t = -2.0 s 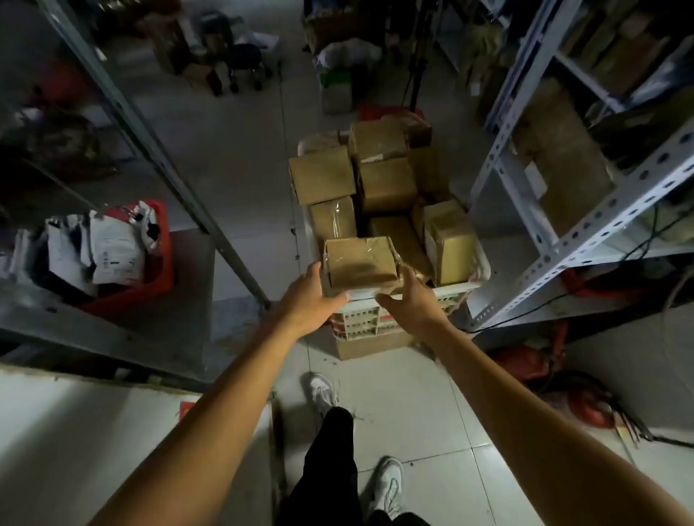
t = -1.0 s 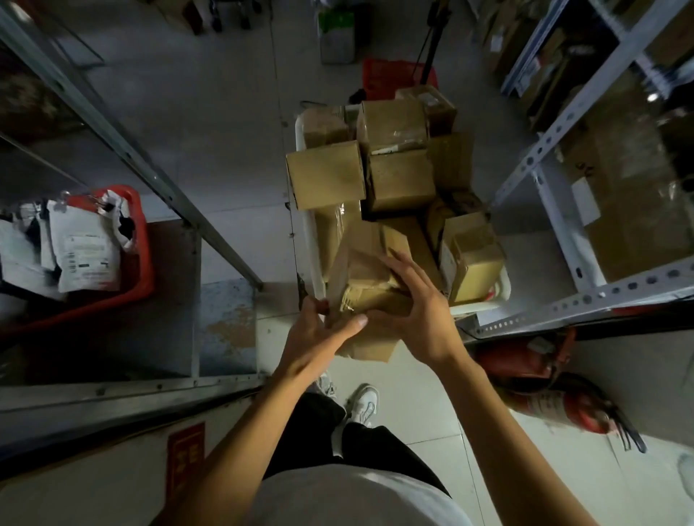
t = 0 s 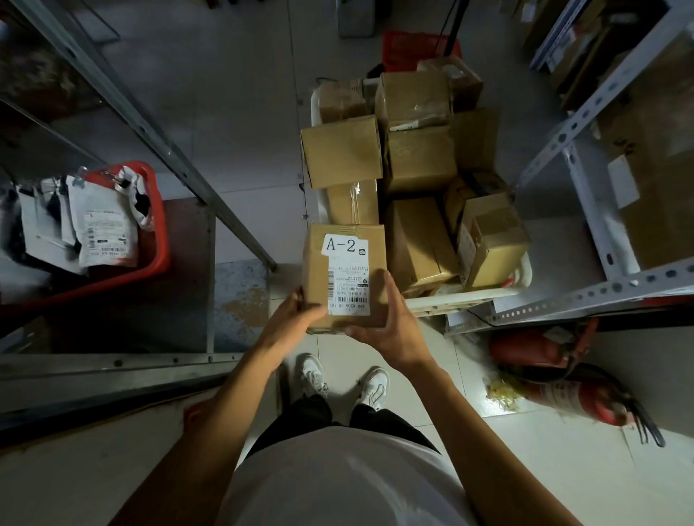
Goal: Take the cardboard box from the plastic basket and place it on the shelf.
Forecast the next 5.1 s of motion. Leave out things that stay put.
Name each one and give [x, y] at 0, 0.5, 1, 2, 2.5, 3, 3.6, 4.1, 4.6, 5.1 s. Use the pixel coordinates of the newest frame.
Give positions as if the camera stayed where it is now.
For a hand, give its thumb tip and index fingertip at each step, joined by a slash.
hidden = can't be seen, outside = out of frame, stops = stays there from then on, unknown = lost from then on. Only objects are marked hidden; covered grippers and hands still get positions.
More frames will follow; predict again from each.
small cardboard box with A-2 label: [346, 277] [381, 292] [464, 383] outside outside outside outside outside outside hidden
left hand: [332, 308]/[323, 290] [367, 349]/[345, 292] [407, 407]/[430, 352] unknown
right hand: [345, 331]/[385, 273] [367, 353]/[408, 301] [422, 429]/[502, 415] unknown

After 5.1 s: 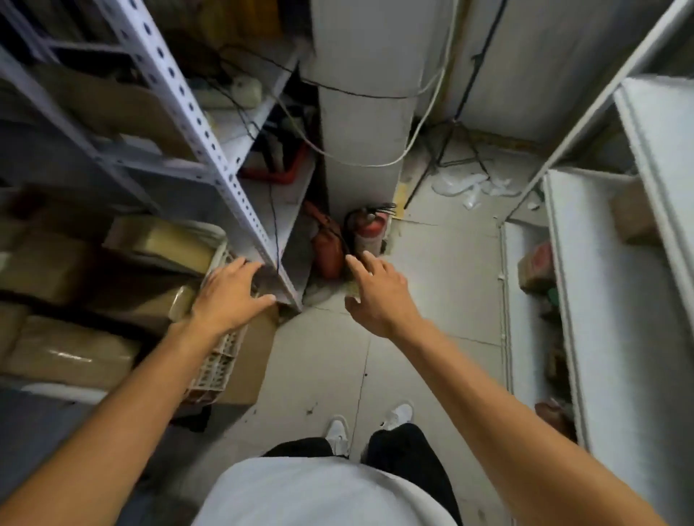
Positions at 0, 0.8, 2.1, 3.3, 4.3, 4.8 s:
narrow taped cardboard box with A-2 label: [163, 242] [163, 242] [133, 243] [426, 241] outside outside
left hand: [275, 300]/[256, 267] [130, 293]/[85, 279] [95, 246]/[75, 226] [383, 215]/[389, 209] outside outside
right hand: [345, 298]/[348, 252] [185, 271]/[169, 238] [141, 239]/[156, 222] [451, 275]/[470, 272] outside outside

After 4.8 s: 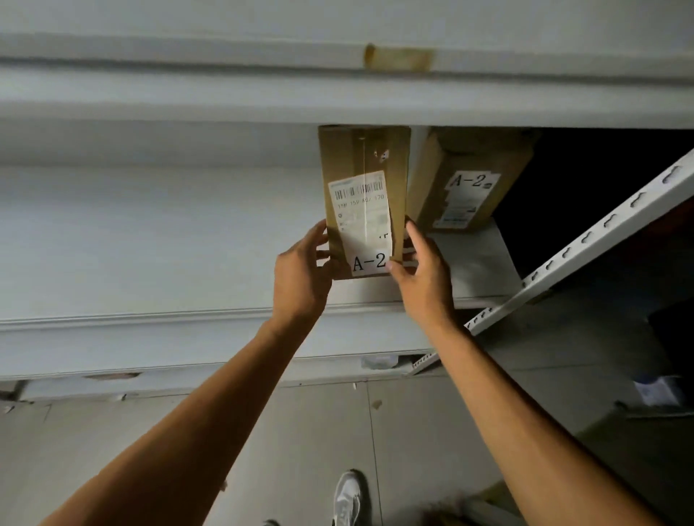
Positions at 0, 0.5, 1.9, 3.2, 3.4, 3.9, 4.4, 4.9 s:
narrow taped cardboard box with A-2 label: [365, 202] [387, 169] [354, 286] hidden hidden hidden hidden hidden
left hand: [332, 259]/[334, 219] [354, 235]/[349, 203] outside unknown
right hand: [390, 263]/[407, 220] [385, 244]/[414, 202] outside unknown

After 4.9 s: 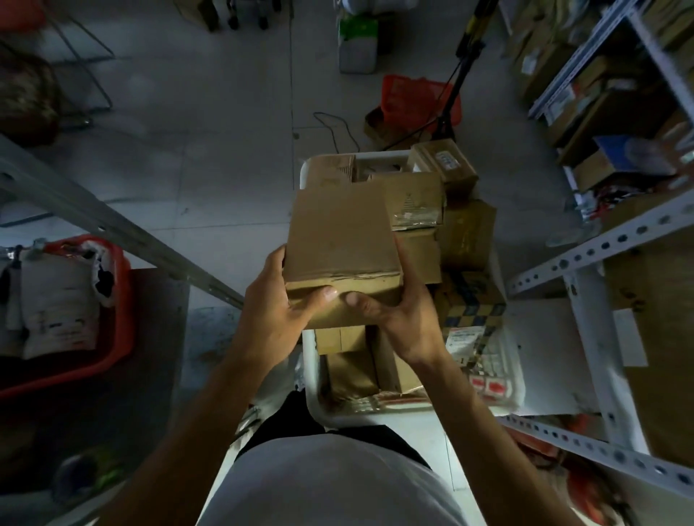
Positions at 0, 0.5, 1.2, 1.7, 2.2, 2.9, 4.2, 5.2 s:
wide cardboard box with A-2 label: [343, 252] [432, 229] [398, 246] [377, 263] [406, 299] [420, 279] [419, 270] outside
left hand: [332, 289]/[299, 242] [416, 303]/[383, 237] [436, 292]/[359, 230] [402, 286]/[340, 237] [352, 319]/[355, 277] [398, 306]/[350, 266] [395, 311]/[343, 239] outside/[537, 469]
right hand: [349, 297]/[382, 234] [426, 293]/[463, 220] [389, 324]/[415, 265] [388, 330]/[408, 268] [430, 325]/[426, 265] [436, 272]/[479, 250] [437, 290]/[454, 259] outside

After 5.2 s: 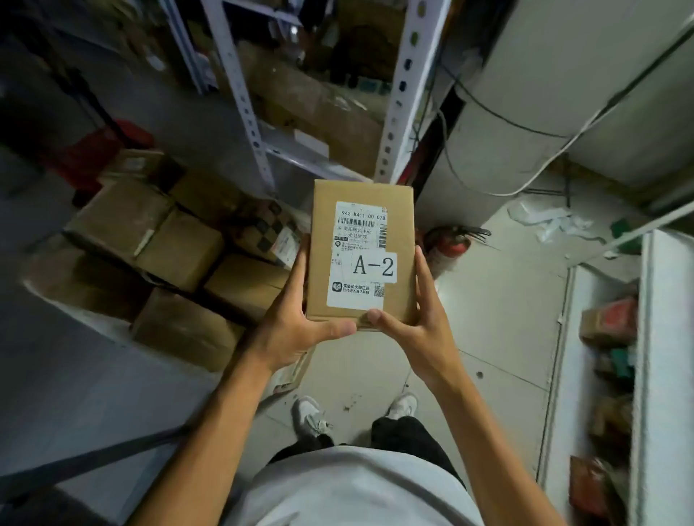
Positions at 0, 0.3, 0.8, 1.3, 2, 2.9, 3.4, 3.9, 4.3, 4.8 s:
wide cardboard box with A-2 label: [361, 254] [578, 271] outside outside outside outside outside hidden hidden hidden
left hand: [351, 329]/[312, 239] [512, 336]/[492, 230] outside outside outside outside outside [556, 334]/[549, 289] [358, 329]/[327, 291] [217, 325]/[163, 305]
right hand: [369, 317]/[410, 249] [513, 330]/[562, 281] outside outside outside outside outside [598, 346]/[610, 304] [401, 320]/[387, 271] [262, 278]/[233, 243]

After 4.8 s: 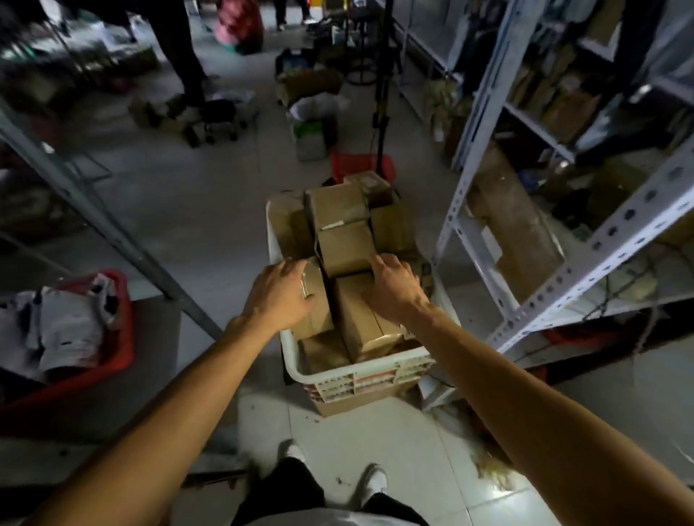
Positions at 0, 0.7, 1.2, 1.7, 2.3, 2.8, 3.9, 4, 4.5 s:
cardboard box with taped end and A-2 label: [337, 206] [331, 193] [333, 199] [347, 203] [348, 236] [340, 230] [359, 222] [357, 225] [363, 308]
left hand: [317, 295]/[304, 260] [322, 207]/[314, 196] [331, 208]/[316, 193] [347, 227]/[316, 195] [364, 252]/[329, 231] [346, 226]/[321, 226] [344, 255]/[338, 233] [335, 257]/[334, 234] [321, 296]/[348, 281]
right hand: [366, 294]/[370, 260] [338, 202]/[362, 189] [338, 204]/[359, 192] [361, 228]/[378, 193] [370, 253]/[378, 247] [376, 234]/[374, 222] [378, 244]/[389, 216] [372, 249]/[397, 219] [418, 315]/[422, 279]

